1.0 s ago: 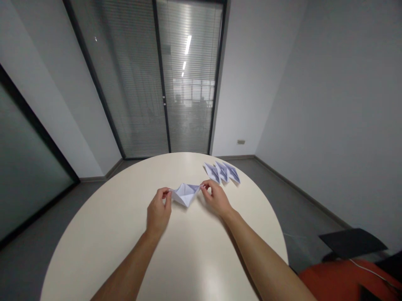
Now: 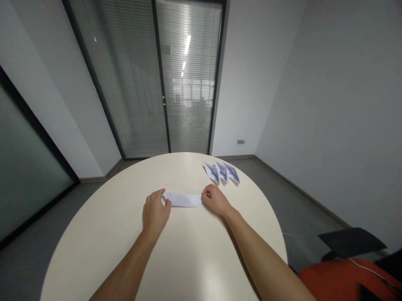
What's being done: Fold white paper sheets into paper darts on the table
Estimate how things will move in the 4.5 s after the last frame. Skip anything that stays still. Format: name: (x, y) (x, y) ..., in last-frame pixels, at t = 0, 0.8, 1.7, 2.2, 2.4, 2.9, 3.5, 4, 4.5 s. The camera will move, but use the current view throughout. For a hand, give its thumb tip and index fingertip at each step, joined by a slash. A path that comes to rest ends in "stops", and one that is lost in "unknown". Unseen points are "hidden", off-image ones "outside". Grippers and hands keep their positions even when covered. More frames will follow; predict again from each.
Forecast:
left hand: (167, 198)/(166, 190) (184, 208)/(188, 198) (182, 205)/(183, 195) (183, 205)/(182, 195) (182, 205)/(182, 195) (182, 205)/(182, 195) (182, 205)/(182, 195) stops
right hand: (205, 194)/(204, 197) (197, 197)/(193, 190) (188, 209)/(187, 195) (187, 210)/(185, 197) (188, 209)/(187, 197) (188, 208)/(187, 203) (187, 206)/(188, 201) stops

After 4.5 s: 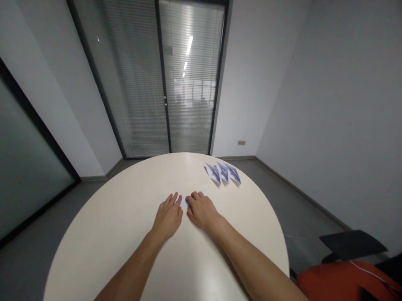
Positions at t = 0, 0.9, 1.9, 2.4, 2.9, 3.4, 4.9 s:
white folded paper boat: (184, 201) (184, 201) (187, 202) (187, 203) (186, 204) (187, 202) (203, 175)
left hand: (179, 208)/(182, 197) (179, 207)/(182, 196) (184, 205)/(185, 197) (184, 206)/(183, 200) (184, 207)/(183, 201) (182, 203)/(184, 205) (177, 208)/(175, 198)
right hand: (189, 207)/(188, 203) (189, 205)/(188, 200) (193, 207)/(189, 202) (192, 206)/(188, 197) (191, 208)/(189, 198) (190, 202)/(189, 203) (209, 190)/(204, 183)

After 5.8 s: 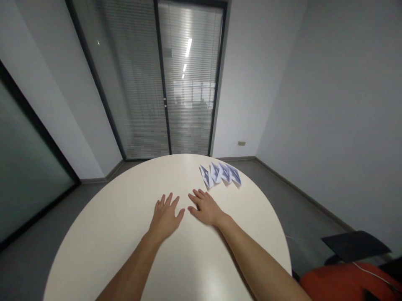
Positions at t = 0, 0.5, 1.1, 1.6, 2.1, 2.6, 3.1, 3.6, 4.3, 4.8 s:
white folded paper boat: (205, 176) (205, 176) (204, 174) (203, 177) (178, 190) (180, 193) (185, 191) (187, 192) (192, 199) (194, 199)
left hand: (182, 209)/(178, 198) (181, 209)/(178, 198) (180, 210)/(177, 198) (180, 210)/(177, 198) (171, 195)/(162, 186) (166, 194)/(162, 187) (173, 196)/(169, 191) (173, 196)/(170, 191) (178, 202)/(178, 200) (181, 206)/(181, 206)
right hand: (189, 208)/(189, 194) (189, 208)/(188, 195) (201, 193)/(203, 182) (202, 193)/(206, 182) (196, 192)/(190, 189) (196, 194)/(191, 191) (203, 191)/(196, 189) (205, 189)/(200, 188) (206, 182)/(206, 182) (209, 181)/(210, 180)

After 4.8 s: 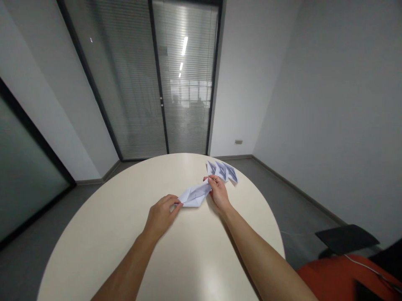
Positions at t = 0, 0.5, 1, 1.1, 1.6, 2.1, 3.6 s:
white folded paper boat: (194, 196) (196, 195) (192, 192) (192, 193) (184, 193) stops
left hand: (180, 204)/(181, 205) (181, 203)/(181, 202) (176, 198)/(174, 193) (175, 197)/(173, 194) (166, 192)/(164, 192) (165, 193)/(163, 192) (164, 189)/(163, 189)
right hand: (208, 178)/(209, 178) (211, 177)/(211, 174) (210, 177)/(211, 175) (208, 179)/(209, 178) (203, 190)/(198, 189) (201, 192)/(198, 189) (198, 186)/(205, 182)

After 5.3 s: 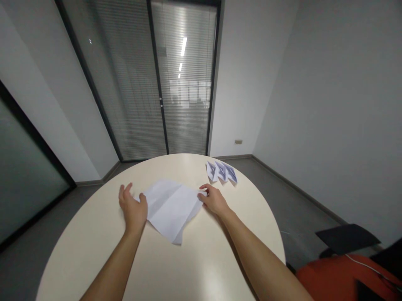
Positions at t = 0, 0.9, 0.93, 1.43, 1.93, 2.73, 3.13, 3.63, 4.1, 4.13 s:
white folded paper boat: (171, 208) (163, 208) stops
white folded paper boat: (212, 171) (198, 178) (196, 177) (188, 205) (192, 205) (183, 193) (188, 190) (187, 193) (180, 194) (180, 194)
left hand: (147, 193)/(138, 185) (186, 210)/(179, 197) (185, 208)/(177, 195) (170, 192)/(158, 181) (182, 209)/(181, 187) (170, 196)/(170, 189) (175, 198)/(175, 192) (168, 195)/(166, 193) (163, 192)/(161, 192) (163, 192)/(160, 191)
right hand: (201, 195)/(200, 190) (211, 181)/(208, 177) (210, 180)/(207, 176) (199, 186)/(194, 183) (199, 183)/(199, 184) (200, 180)/(197, 182) unknown

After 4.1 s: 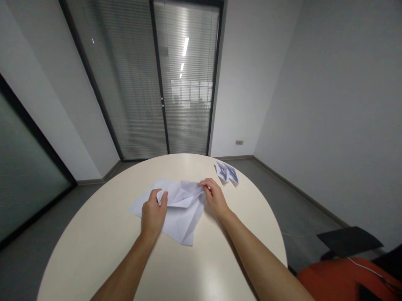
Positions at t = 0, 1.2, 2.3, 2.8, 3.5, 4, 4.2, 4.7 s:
white folded paper boat: (182, 195) (180, 190) (189, 199) (174, 199) (179, 201) (176, 194) (171, 194) (174, 209)
left hand: (165, 193)/(163, 192) (159, 189)/(157, 188) (179, 196)/(179, 191) (148, 191)/(148, 190) (166, 186)/(167, 185) (143, 190)/(143, 181) (142, 196)/(136, 185) (144, 206)/(146, 196)
right hand: (204, 187)/(198, 187) (211, 178)/(211, 183) (201, 183)/(195, 183) (196, 189)/(194, 182) (197, 185)/(192, 184) (203, 184)/(204, 180) (196, 189)/(200, 190) (201, 195)/(199, 189)

